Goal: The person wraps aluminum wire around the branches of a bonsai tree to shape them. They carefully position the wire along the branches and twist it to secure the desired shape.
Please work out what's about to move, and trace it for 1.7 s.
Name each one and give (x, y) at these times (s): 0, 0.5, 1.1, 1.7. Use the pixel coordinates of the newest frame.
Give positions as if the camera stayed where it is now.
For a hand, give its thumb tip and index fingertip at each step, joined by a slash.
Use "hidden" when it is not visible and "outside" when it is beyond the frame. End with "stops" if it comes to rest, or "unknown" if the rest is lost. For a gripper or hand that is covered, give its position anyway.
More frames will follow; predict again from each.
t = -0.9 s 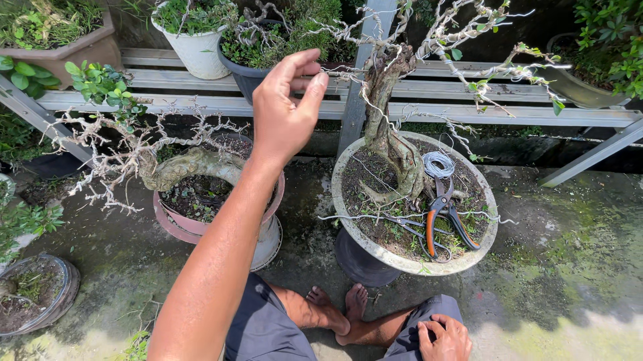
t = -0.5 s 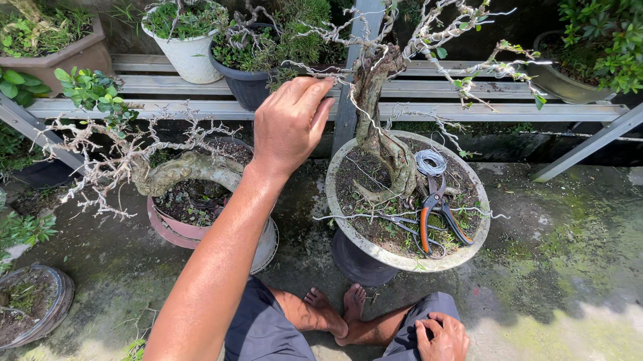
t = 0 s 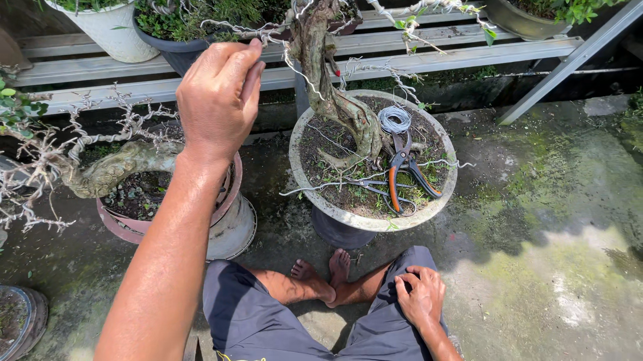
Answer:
left hand: (259, 59)/(259, 50) (259, 58)/(260, 57) (256, 69)/(249, 32) (278, 310)/(267, 298)
right hand: (398, 279)/(400, 279) (398, 280)/(400, 279) (398, 281)/(400, 281) (350, 176)/(349, 164)

